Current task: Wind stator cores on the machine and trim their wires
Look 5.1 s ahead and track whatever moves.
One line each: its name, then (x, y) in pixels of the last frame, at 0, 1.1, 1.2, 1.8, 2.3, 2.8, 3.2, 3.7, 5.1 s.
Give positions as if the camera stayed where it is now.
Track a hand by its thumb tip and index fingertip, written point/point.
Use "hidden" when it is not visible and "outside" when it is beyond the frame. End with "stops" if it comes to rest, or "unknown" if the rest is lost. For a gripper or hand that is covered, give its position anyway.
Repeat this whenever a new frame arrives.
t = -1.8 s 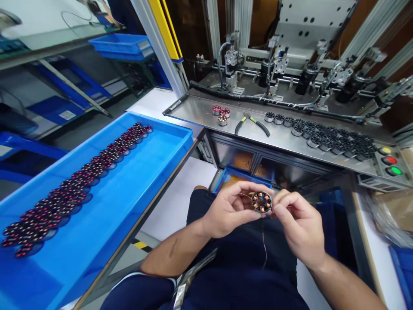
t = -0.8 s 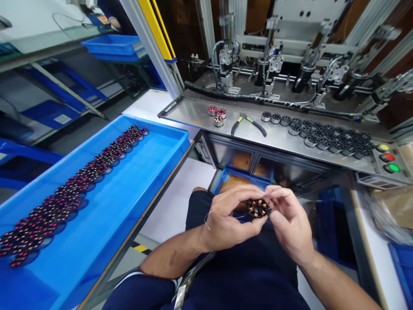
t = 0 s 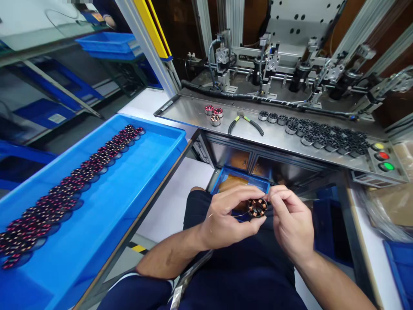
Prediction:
copper-wound stator core: (257, 208) (256, 211) (256, 212) (260, 210) (263, 213) (265, 210) (267, 202) (270, 200) (273, 209)
left hand: (264, 217)/(267, 197) (260, 225)/(267, 202) (260, 225)/(268, 204) (266, 229)/(270, 202) (273, 237)/(274, 209) (280, 227)/(274, 198) (270, 232)/(265, 184) (257, 216)/(263, 197) (276, 228)/(276, 200)
right hand: (274, 197)/(272, 204) (274, 218)/(273, 211) (272, 218)/(271, 214) (274, 227)/(281, 210) (274, 225)/(271, 229) (278, 217)/(278, 216) (279, 206)/(279, 209) (286, 204)/(284, 208) (281, 200)/(278, 215)

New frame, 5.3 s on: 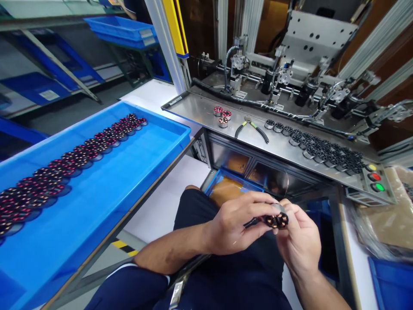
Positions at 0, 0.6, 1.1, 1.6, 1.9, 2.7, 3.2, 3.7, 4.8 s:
copper-wound stator core: (276, 217) (282, 222) (280, 218) (274, 213) (277, 195) (276, 204) (271, 197) (272, 192) (279, 208)
left hand: (272, 230)/(283, 215) (281, 227)/(283, 221) (281, 232)/(278, 215) (248, 181)/(282, 212) (269, 212)/(276, 193) (257, 193)/(270, 182) (274, 218)/(273, 184) (276, 212)/(273, 190) (284, 232)/(284, 197)
right hand: (286, 209)/(281, 223) (297, 235)/(298, 232) (294, 225)/(292, 225) (293, 215)/(289, 221) (300, 205)/(298, 213) (301, 198)/(301, 210) (299, 197)/(298, 207) (295, 196)/(292, 208) (275, 217)/(289, 202)

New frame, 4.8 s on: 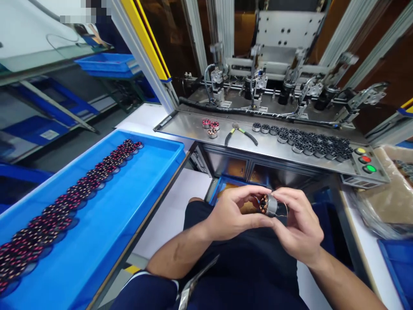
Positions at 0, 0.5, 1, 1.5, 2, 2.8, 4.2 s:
copper-wound stator core: (268, 205) (264, 205) (265, 210) (251, 214) (213, 197) (195, 196) (229, 195)
green and black wire cutters: (238, 131) (238, 131) (238, 131) (238, 131) (238, 131) (250, 134) (256, 222)
left hand: (273, 226)/(272, 193) (271, 224)/(271, 195) (261, 215)/(274, 203) (255, 226)/(263, 212) (218, 208)/(216, 190) (197, 197)/(199, 190) (233, 205)/(232, 188)
right hand: (268, 214)/(274, 197) (279, 215)/(281, 220) (278, 221)/(284, 223) (277, 233)/(281, 210) (242, 151)/(247, 144) (250, 137)/(248, 135) (260, 237)/(249, 212)

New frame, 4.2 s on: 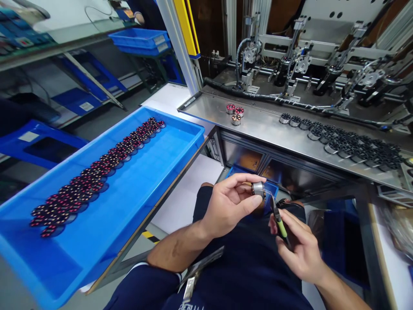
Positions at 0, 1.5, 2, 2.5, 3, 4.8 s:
copper-wound stator core: (258, 189) (266, 206) (265, 202) (267, 201) (267, 203) (219, 202)
green and black wire cutters: (279, 221) (280, 225) (290, 216) (295, 239) (291, 235) (295, 206)
left hand: (263, 200)/(262, 181) (268, 213)/(271, 203) (266, 219)/(268, 192) (265, 210)/(273, 197) (264, 210)/(273, 195) (214, 221)/(214, 177)
right hand: (279, 237)/(273, 210) (280, 237)/(274, 207) (290, 231)/(285, 202) (303, 272)/(290, 227) (305, 269)/(295, 226) (296, 233)/(291, 206)

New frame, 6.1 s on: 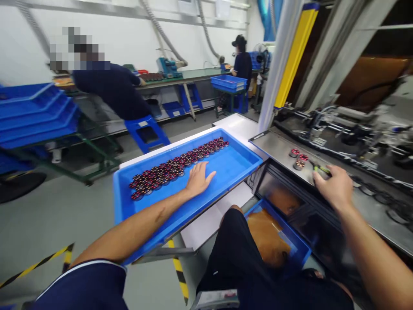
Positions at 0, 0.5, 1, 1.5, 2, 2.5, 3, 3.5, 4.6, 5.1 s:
red-wound stator core: (294, 152) (294, 152) (291, 143) (342, 278) (352, 274) (351, 265) (359, 295) (344, 280) (337, 283) (332, 279)
left hand: (215, 172)/(212, 163) (301, 146)/(300, 143) (310, 155)/(302, 138) (339, 295)/(369, 269) (362, 296)/(406, 294) (364, 291)/(380, 255) outside/(389, 266) outside/(374, 275) outside/(375, 283) outside/(368, 280)
right hand: (315, 173)/(325, 167) (276, 274)/(272, 253) (281, 278)/(277, 259) (384, 298)/outside outside outside/(359, 307) outside outside (364, 303)/(366, 305) (368, 295)/(364, 302)

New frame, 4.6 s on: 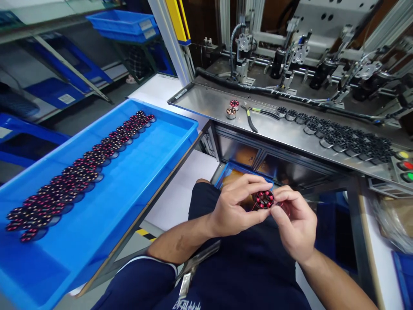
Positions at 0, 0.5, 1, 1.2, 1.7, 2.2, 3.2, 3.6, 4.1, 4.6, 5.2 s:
red-wound stator core: (263, 200) (262, 198) (262, 200) (260, 195) (261, 202) (261, 203) (268, 211) (269, 207) (271, 200) (273, 194) (279, 206)
left hand: (273, 211)/(276, 188) (274, 210)/(272, 188) (273, 214)/(273, 188) (269, 209)/(269, 184) (270, 217)/(275, 191) (270, 220)/(273, 192) (278, 238)/(280, 203) (282, 227)/(275, 198) (262, 214)/(274, 194) (263, 213)/(275, 188) (269, 210)/(277, 201)
right hand: (273, 205)/(275, 205) (280, 197)/(279, 203) (284, 199)/(282, 194) (273, 210)/(276, 198) (280, 206)/(279, 212) (275, 213)/(274, 216) (278, 223)/(276, 227) (282, 215)/(281, 213) (284, 205)/(283, 207) (287, 200)/(285, 204) (294, 212)/(291, 215)

